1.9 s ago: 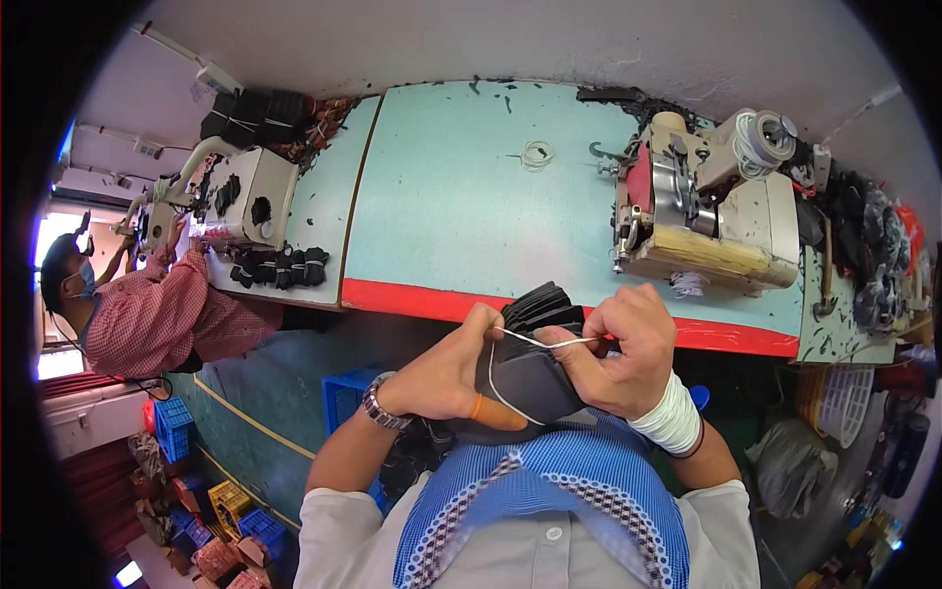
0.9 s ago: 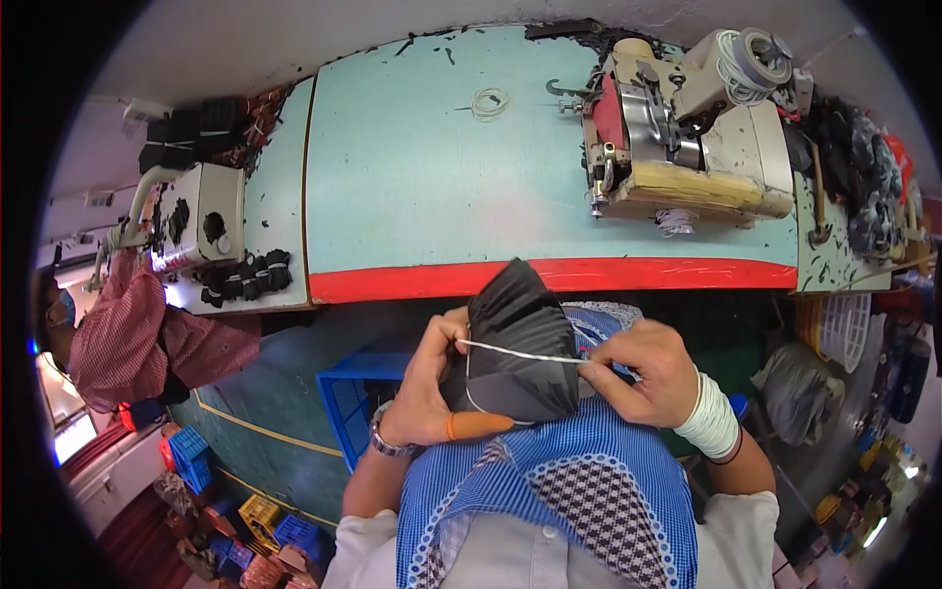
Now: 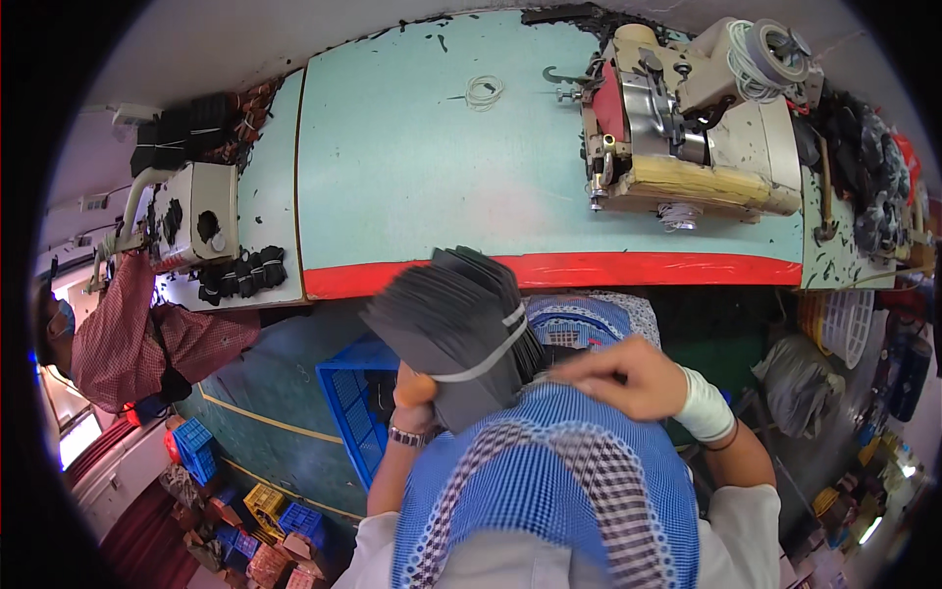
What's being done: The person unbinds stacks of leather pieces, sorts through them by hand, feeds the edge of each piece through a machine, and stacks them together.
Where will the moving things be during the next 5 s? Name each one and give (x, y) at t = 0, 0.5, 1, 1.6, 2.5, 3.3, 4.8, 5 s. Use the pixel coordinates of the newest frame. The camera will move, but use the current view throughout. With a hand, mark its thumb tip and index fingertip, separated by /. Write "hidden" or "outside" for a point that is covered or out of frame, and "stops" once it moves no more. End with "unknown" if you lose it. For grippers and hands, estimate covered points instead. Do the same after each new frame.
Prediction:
stack of black leather pieces: (456, 336) (598, 332) (527, 290) (514, 281) (488, 276) (381, 376) (443, 395) (443, 395)
white elastic band: (486, 361) (579, 366) (518, 297) (503, 293) (475, 299) (387, 367) hidden hidden
left hand: (423, 377)/(450, 316) (547, 392)/(518, 370) (417, 269)/(505, 238) (469, 292)/(503, 237) (436, 328)/(494, 257) (380, 371)/(391, 362) (536, 343)/(507, 343) (522, 349)/(501, 352)
right hand: (578, 391)/(556, 373) (635, 357)/(591, 297) (577, 287)/(579, 249) (544, 299)/(544, 286) (522, 289)/(513, 245) (658, 259)/(670, 266) (678, 187)/(686, 196) (734, 145)/(735, 160)

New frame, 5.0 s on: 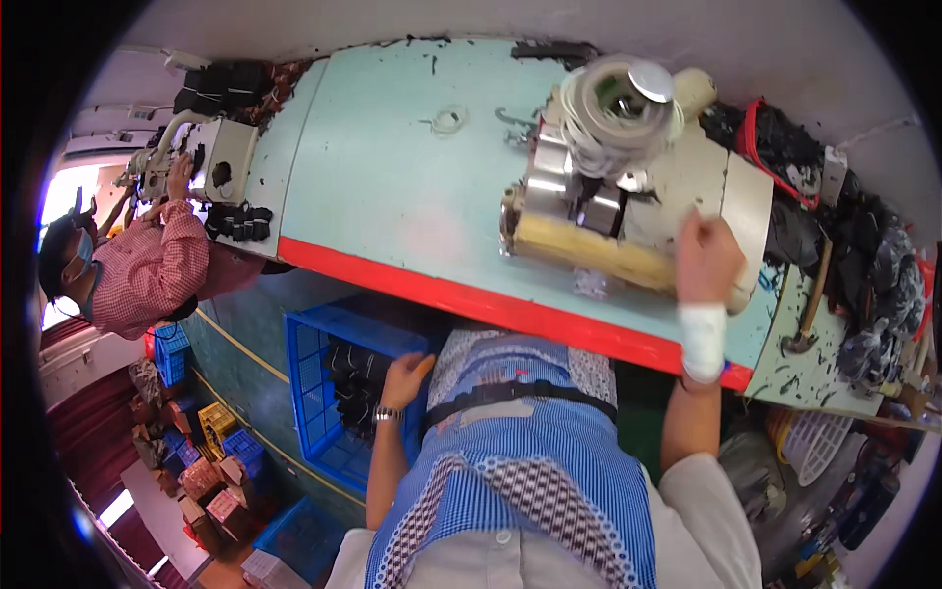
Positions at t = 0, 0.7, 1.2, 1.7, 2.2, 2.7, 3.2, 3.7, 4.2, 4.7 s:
stack of dark grey leather pieces: (193, 91) (193, 91) (193, 91) (193, 91) (193, 91) (201, 83) (166, 117) (324, 225) (338, 278) (292, 267)
white elastic band: hidden hidden hidden hidden (180, 93) (172, 106) (164, 123) (322, 210) (330, 261) (272, 261)
left hand: (431, 357)/(420, 354) (406, 360)/(401, 350) (413, 370)/(404, 360) (313, 248)/(308, 252) (244, 87)/(235, 85) (198, 96)/(189, 86) (171, 131)/(161, 126) (293, 228)/(327, 214) (307, 273)/(335, 267) (257, 263)/(292, 248)
right hand: (670, 216)/(672, 234) (648, 382)/(651, 367) (649, 345)/(655, 331) (632, 364)/(635, 360) (511, 364)/(510, 369) (476, 338)/(487, 350) (354, 243)/(382, 222) (322, 201)/(337, 163) (342, 280)/(337, 272) (278, 281)/(278, 279)

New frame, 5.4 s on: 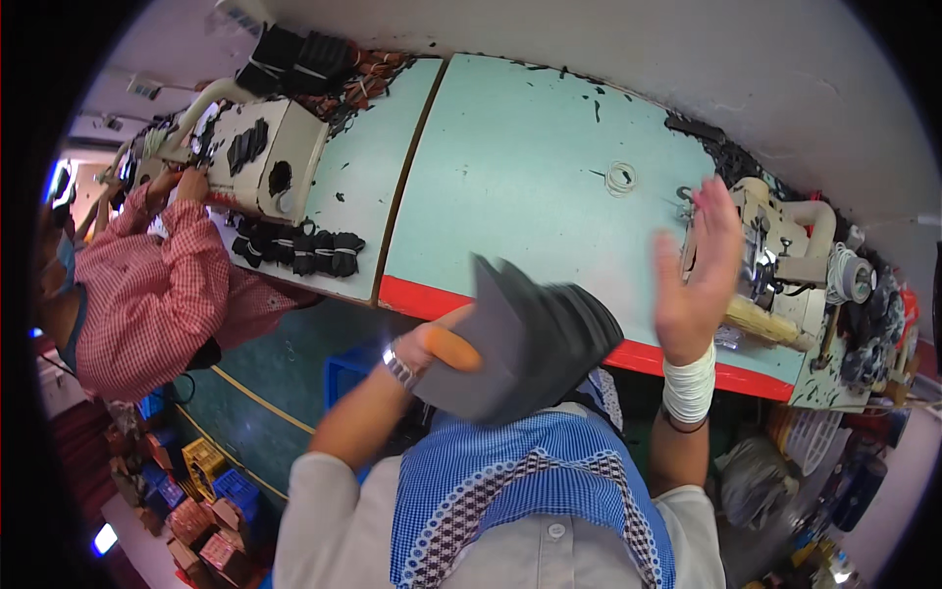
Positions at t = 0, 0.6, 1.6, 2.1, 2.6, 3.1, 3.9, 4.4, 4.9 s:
stack of dark grey leather pieces: (518, 342) (524, 283) (481, 263) (486, 263) (482, 265) (470, 268) (462, 273) (457, 278) (467, 273)
single dark leather piece: hidden hidden hidden hidden hidden hidden (491, 255) (691, 135) (677, 140)
left hand: (482, 378)/(546, 329) (521, 260)/(482, 263) (509, 262)/(430, 212) (507, 254)/(445, 220) (498, 261)/(434, 224) (482, 250)/(435, 238) (477, 262)/(433, 249) stops
right hand: (661, 247)/(674, 197) (552, 267)/(548, 274) (573, 275)/(597, 253) (509, 274)/(530, 260) (538, 271)/(557, 245) (507, 264)/(513, 279) (486, 285)/(499, 265) (678, 174)/(681, 172) (485, 275)/(503, 260)

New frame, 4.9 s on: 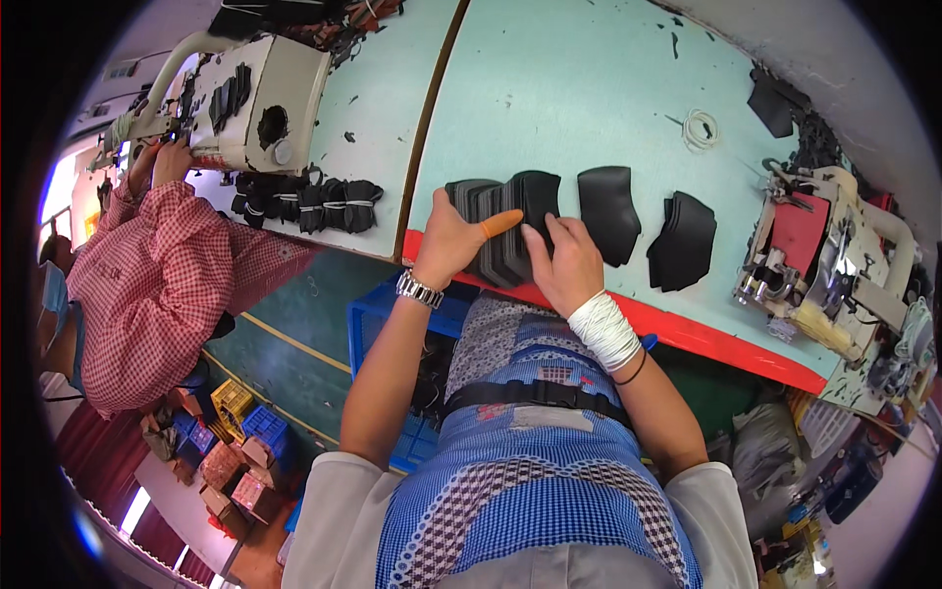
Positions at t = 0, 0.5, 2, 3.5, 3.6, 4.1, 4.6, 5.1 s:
stack of dark grey leather pieces: (505, 224) (506, 229) (495, 232) (527, 206) (540, 204) (526, 218) (523, 222) (531, 220)
pile of black leather pieces: (609, 212) (599, 198) (602, 191) stops
left hand: (515, 217)/(461, 200) (510, 227)/(459, 200) (506, 224)/(489, 209) (524, 169)/(543, 168) (542, 165)/(555, 164) (534, 180)/(549, 178) (534, 169)/(550, 183) (519, 182)/(580, 181)
right hand: (528, 235)/(551, 215) (593, 229)/(618, 194) (619, 223)/(622, 207) (647, 150)/(655, 132) (584, 202)/(590, 183) (585, 234)/(579, 224) (553, 214)/(551, 218) (681, 227)/(688, 209)

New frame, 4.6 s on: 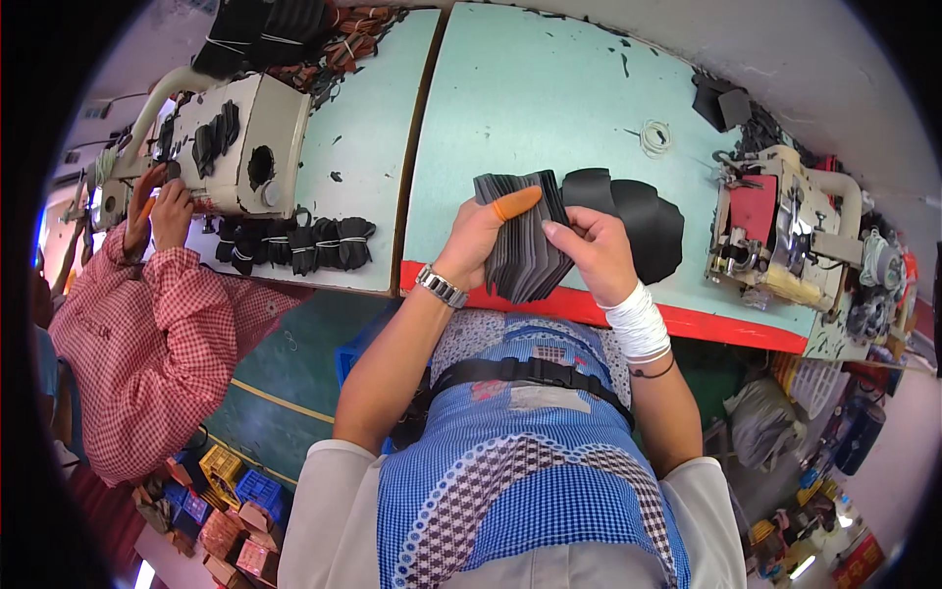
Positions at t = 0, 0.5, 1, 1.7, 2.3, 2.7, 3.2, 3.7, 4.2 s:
stack of dark grey leather pieces: (523, 236) (525, 234) (543, 239) (520, 232) (519, 230) (521, 221) (544, 216) (531, 232) (524, 245)
pile of black leather pieces: (648, 230) (645, 230) (662, 206) stops
single dark leather piece: hidden hidden hidden (564, 218) (613, 217) (628, 213) (696, 115) stops
left hand: (528, 187)/(540, 200) (517, 200)/(564, 195) (552, 225)/(556, 194) (520, 216)/(539, 203) (512, 225)/(524, 192) (516, 233)/(524, 200) (549, 218)/(555, 187) (542, 222)/(541, 184) (544, 234)/(528, 206)
right hand: (550, 225)/(547, 229) (653, 224)/(656, 207) (587, 242)/(584, 241) (574, 221)/(575, 205) (623, 219)/(607, 198) (648, 200)/(644, 185) (612, 214)/(599, 195) (592, 234)/(582, 217) (595, 225)/(587, 198)

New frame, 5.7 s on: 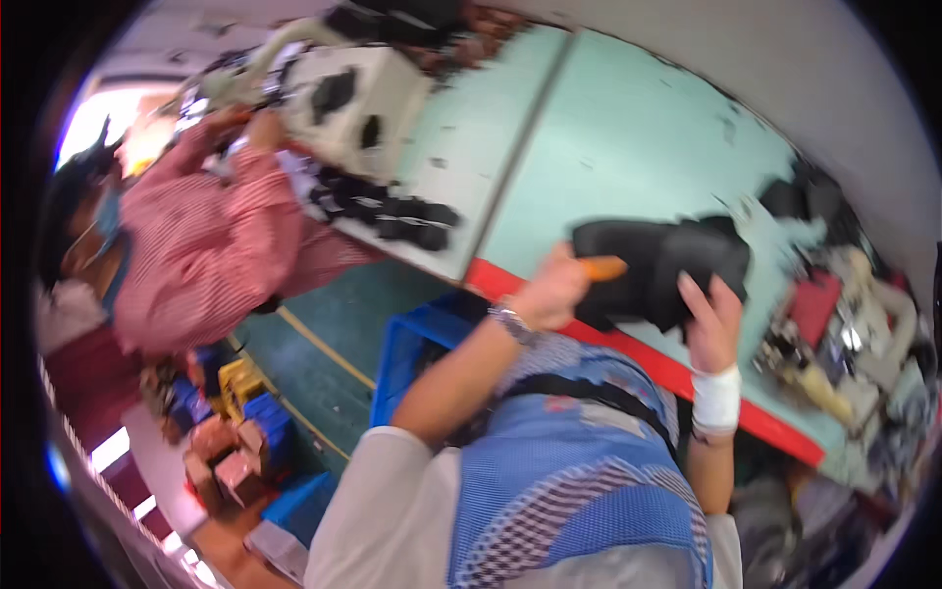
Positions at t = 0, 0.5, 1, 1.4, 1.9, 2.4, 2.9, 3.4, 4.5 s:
stack of dark grey leather pieces: (615, 269) (631, 257) (628, 263) (606, 266) (620, 260) (524, 239) stops
pile of black leather pieces: (724, 258) (724, 258) (728, 279) (710, 277) (749, 285) (727, 315) (676, 379) (639, 396) (796, 430)
single dark leather piece: hidden (684, 265) (771, 167) stops
left hand: (622, 266)/(638, 252) (639, 243)/(650, 231) (627, 231)/(624, 246) (615, 270)/(597, 225) (627, 267)/(610, 227) (446, 231)/(428, 212) (588, 343)/(639, 245) (625, 404)/(708, 360) (817, 392)/(824, 372)
right hand: (686, 280)/(681, 264) (694, 280)/(684, 261) (743, 259)/(729, 251) (719, 287)/(735, 303) (740, 297)/(767, 292) (713, 320)/(749, 308) (685, 409)/(686, 341) (666, 449)/(651, 372) (812, 397)/(785, 381)

